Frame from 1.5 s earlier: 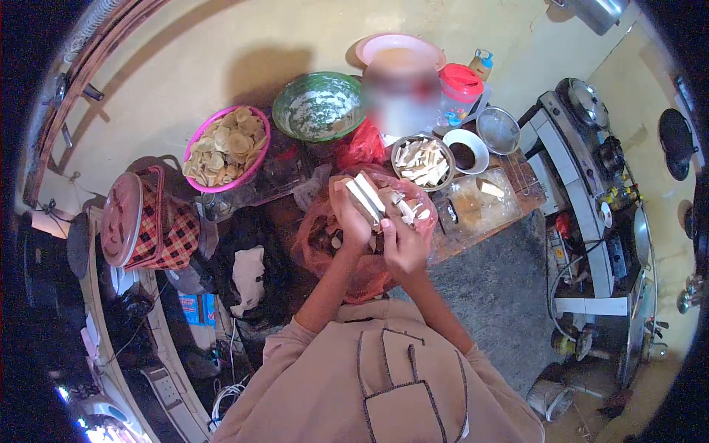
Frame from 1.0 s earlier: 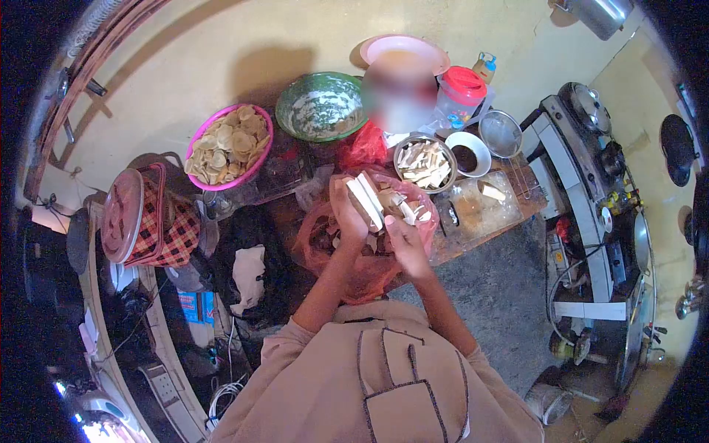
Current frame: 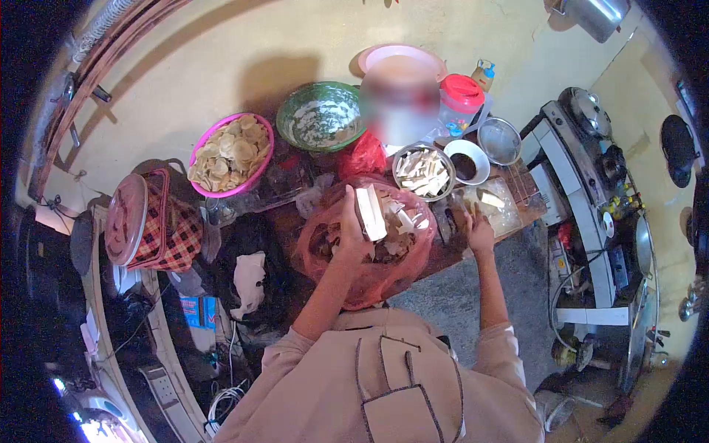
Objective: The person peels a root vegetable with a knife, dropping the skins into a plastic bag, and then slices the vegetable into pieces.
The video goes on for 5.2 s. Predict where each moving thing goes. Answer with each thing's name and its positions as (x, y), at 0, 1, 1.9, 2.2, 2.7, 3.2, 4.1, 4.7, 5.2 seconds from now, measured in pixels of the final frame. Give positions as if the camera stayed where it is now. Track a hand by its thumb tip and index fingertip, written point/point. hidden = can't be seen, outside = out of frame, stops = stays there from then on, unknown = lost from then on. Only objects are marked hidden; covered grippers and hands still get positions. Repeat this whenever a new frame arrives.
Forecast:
kitchen knife: (465, 210) (476, 206) (476, 206) (476, 206) (475, 208) (471, 206) (419, 234) (398, 225) (396, 225)
cassava root piece: (369, 213) (385, 216) (377, 219) (374, 219) (374, 219) (374, 219) (390, 225) (387, 225) (382, 225)
left hand: (349, 186)/(375, 189) (367, 213)/(377, 208) (353, 198)/(376, 205) (352, 208)/(374, 205) (352, 199)/(379, 199) (357, 194)/(380, 194) (369, 212)/(384, 208) (378, 222)/(380, 209) (367, 215)/(366, 206)
right hand: (468, 215)/(480, 202) (386, 216)/(388, 211) (390, 203)/(385, 209) (397, 204)/(401, 192) (483, 224)/(487, 208) (473, 218)/(482, 207) (422, 246)/(431, 220) (407, 243)/(398, 223) (401, 240)/(392, 246)

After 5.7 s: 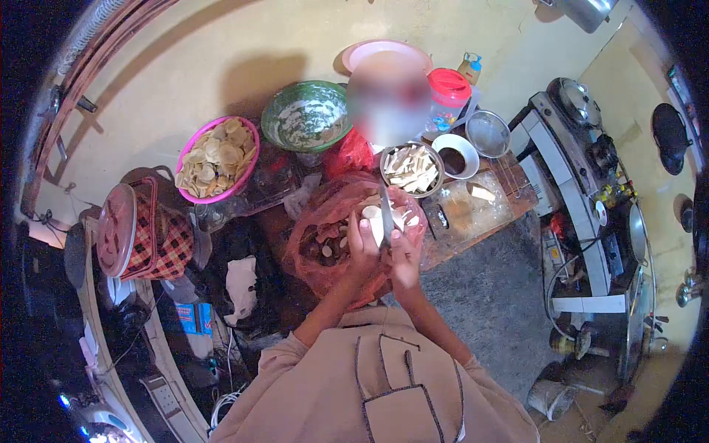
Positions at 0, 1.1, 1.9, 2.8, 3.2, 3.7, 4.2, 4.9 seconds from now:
kitchen knife: (387, 219) (457, 213) (464, 215) stops
cassava root piece: (373, 225) (358, 223) (377, 227) (379, 227) (374, 223) (376, 224) (361, 213) (362, 216)
left hand: (377, 222)/(366, 210) (340, 205)/(359, 206) (366, 225)/(375, 215) (393, 238)/(375, 221) (378, 215)/(377, 205) (363, 210)/(381, 206) (339, 208)/(356, 198) (342, 209)/(354, 201)
right hand: (393, 234)/(380, 237) (462, 225)/(476, 210) (383, 216)/(384, 214) (390, 211)/(391, 208) (389, 210)/(390, 210) (394, 208)/(390, 200) (373, 231)/(383, 215) (381, 228)/(382, 224)

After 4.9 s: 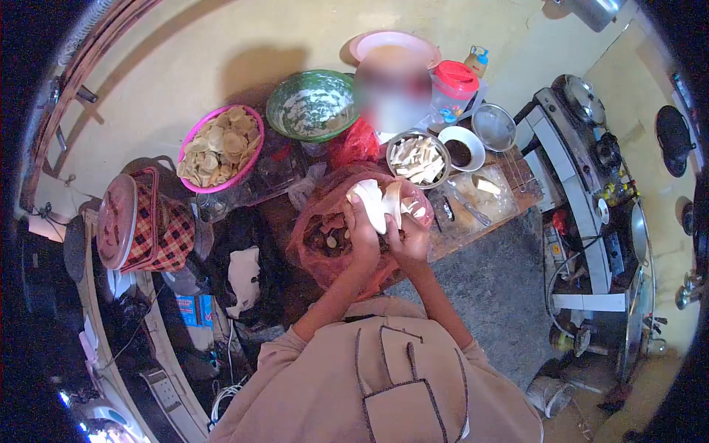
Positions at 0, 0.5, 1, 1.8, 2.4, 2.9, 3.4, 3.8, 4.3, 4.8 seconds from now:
cassava root piece: (370, 206) (373, 208) (366, 209) (380, 217) (377, 220) (375, 210) (374, 209) (359, 212) (306, 232) (341, 233)
large strip of cassava peel: hidden hidden hidden hidden hidden hidden (404, 207) (403, 201) (382, 210) (372, 206)
left hand: (349, 198)/(361, 190) (351, 200)/(369, 192) (362, 197)/(369, 189) (363, 202)/(380, 197) (361, 203)/(371, 200) (382, 208)/(382, 194) (369, 202)/(383, 196) (347, 199)/(370, 204) (305, 225)/(312, 224) (336, 220)/(346, 216)
right hand: (389, 218)/(390, 214) (390, 214)/(390, 212) (382, 216)/(387, 206) (387, 203)/(394, 195) (401, 193)/(399, 189) (408, 195)/(408, 186) (413, 195)/(406, 187) (415, 190)/(411, 186) (389, 201)/(394, 183) (472, 209)/(477, 193)

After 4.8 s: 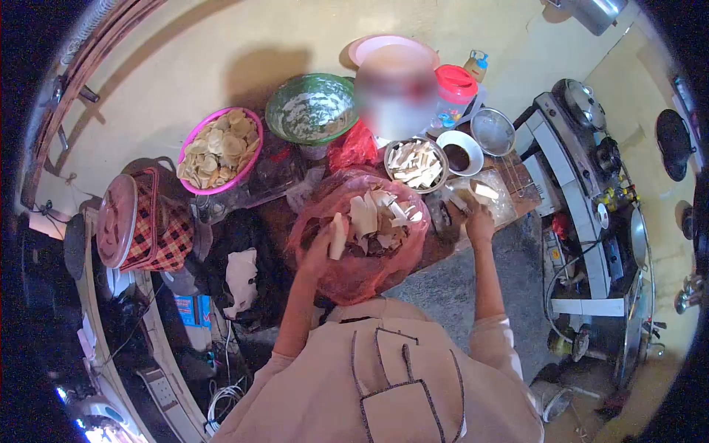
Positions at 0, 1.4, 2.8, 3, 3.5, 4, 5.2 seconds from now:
kitchen knife: (465, 207) (350, 211) (350, 215) (348, 214) (358, 215) (347, 215) (348, 212)
cassava root piece: (338, 236) (346, 223) stops
left hand: (333, 224)/(343, 219) (347, 225)/(343, 214) (336, 217)/(335, 208) (339, 218)/(338, 208) (347, 212)/(346, 206) (340, 219)/(336, 211) (336, 222)/(338, 214)
right hand: (469, 213)/(475, 198) (365, 226)/(355, 218) (362, 227)/(352, 230) (361, 226)/(352, 224) (370, 221)/(357, 231) (362, 224)/(348, 228) (362, 225)/(351, 223)

